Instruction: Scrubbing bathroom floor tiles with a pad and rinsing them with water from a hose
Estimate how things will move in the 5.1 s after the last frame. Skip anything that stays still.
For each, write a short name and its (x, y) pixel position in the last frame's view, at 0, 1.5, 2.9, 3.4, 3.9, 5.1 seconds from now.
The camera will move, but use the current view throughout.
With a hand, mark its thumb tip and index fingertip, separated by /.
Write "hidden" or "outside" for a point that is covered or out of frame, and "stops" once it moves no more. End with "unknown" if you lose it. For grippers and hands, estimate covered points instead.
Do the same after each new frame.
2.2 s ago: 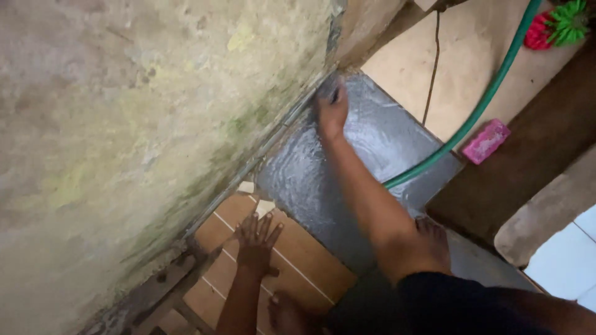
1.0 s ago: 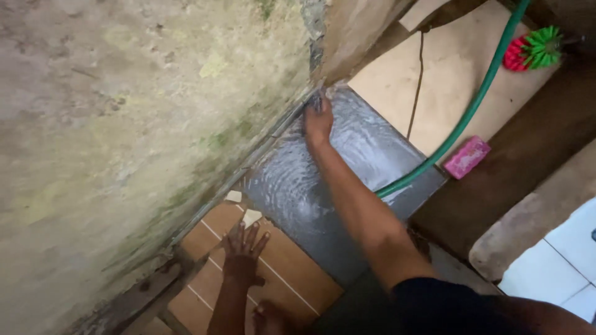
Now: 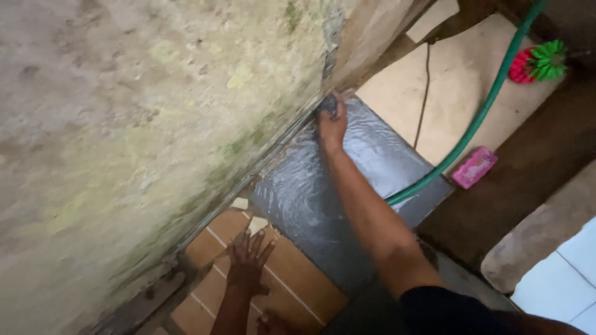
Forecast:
dark scrubbing pad: (328, 105) (327, 103) (325, 107) (329, 107) (317, 116) (315, 125)
left hand: (270, 294)/(273, 240) (270, 294)/(273, 243) (331, 204)/(289, 162) stops
right hand: (325, 110)/(332, 90) (329, 103)/(331, 90) (324, 106)/(333, 87) (328, 108)/(336, 89) (314, 120)/(321, 106) (314, 112)/(322, 107)

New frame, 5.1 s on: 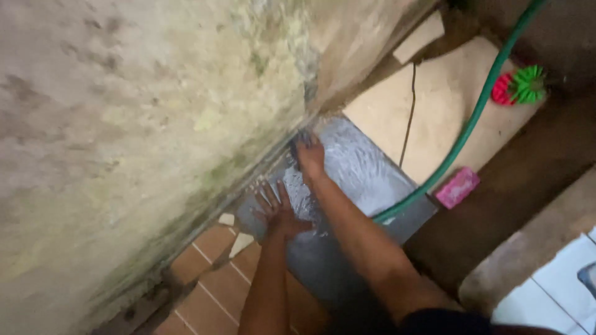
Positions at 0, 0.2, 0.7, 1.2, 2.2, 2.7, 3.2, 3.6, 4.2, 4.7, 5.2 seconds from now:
dark scrubbing pad: (302, 140) (313, 121) (310, 123) (305, 133) (296, 154) (293, 181) (306, 133) (289, 147) (286, 149) (299, 135) (281, 153)
left hand: (315, 221)/(275, 177) (317, 221)/(276, 177) (315, 223)/(278, 178) (317, 222)/(276, 178) (294, 248)/(273, 222) (280, 267)/(253, 241) (281, 270)/(254, 241) (276, 273)/(251, 242) (277, 272)/(250, 240) (274, 275)/(249, 242) (276, 271)/(249, 240)
right hand: (300, 128)/(309, 122) (310, 121)/(319, 112) (303, 130)/(313, 111) (303, 136)/(312, 113) (293, 178)/(290, 159) (294, 195)/(297, 187) (292, 129)/(302, 125) (284, 145)/(290, 142) (281, 146)/(287, 143) (296, 141)/(311, 127) (282, 151)/(294, 138)

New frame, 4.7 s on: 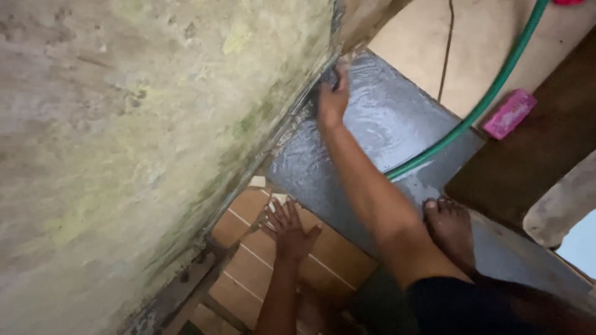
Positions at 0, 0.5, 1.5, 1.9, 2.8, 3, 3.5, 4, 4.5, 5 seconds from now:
dark scrubbing pad: (327, 80) (309, 104) (327, 86) (337, 67) (308, 110) (287, 143) (272, 157) (286, 141) (328, 86) (318, 98)
right hand: (324, 88)/(339, 69) (310, 102)/(321, 85) (320, 84)/(324, 79) (334, 63)/(335, 60) (309, 107)/(312, 105) (292, 128)/(294, 122) (276, 152)/(279, 141) (290, 134)/(292, 128) (339, 72)/(339, 72) (315, 93)/(314, 90)

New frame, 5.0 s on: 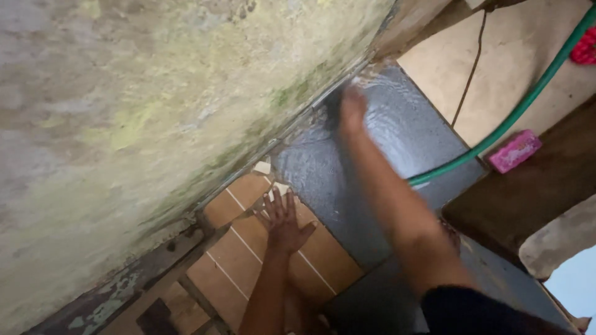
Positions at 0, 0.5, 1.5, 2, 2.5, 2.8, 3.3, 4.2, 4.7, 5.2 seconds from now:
dark scrubbing pad: (338, 101) (325, 110) (319, 156) (314, 186) (306, 184) (314, 188) (303, 184) (265, 156) stops
green water hose: (514, 116) (514, 116) (514, 116) (514, 123) (483, 119) (484, 117) (488, 140) (461, 138) (446, 131) (444, 128)
left hand: (314, 227)/(289, 191) (316, 228)/(291, 193) (319, 200)/(299, 177) (332, 197)/(320, 182) (328, 193)/(315, 175) (334, 196)/(326, 184) (311, 179)/(299, 176) (258, 157)/(260, 159) (258, 159)/(259, 158) (254, 160)/(261, 164)
right hand: (336, 96)/(335, 94) (340, 102)/(341, 102) (318, 212)/(296, 197) (391, 200)/(376, 189) (355, 195)/(345, 184) (358, 201)/(351, 192) (338, 197)/(336, 193) (326, 179)/(309, 172) (325, 184)/(308, 180) (319, 179)/(304, 173)

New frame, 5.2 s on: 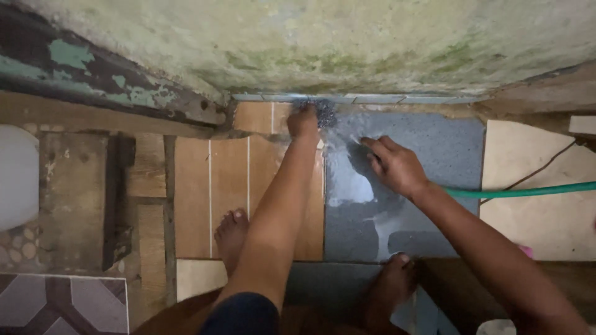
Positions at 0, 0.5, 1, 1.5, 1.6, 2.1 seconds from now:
green water hose: (510, 194) (506, 195) (505, 194) (507, 195) (510, 189) (525, 191)
left hand: (310, 104)/(308, 113) (308, 114)/(307, 114) (322, 125)/(313, 112) (319, 125)/(311, 118) (315, 115)/(312, 114) (311, 110)/(310, 109)

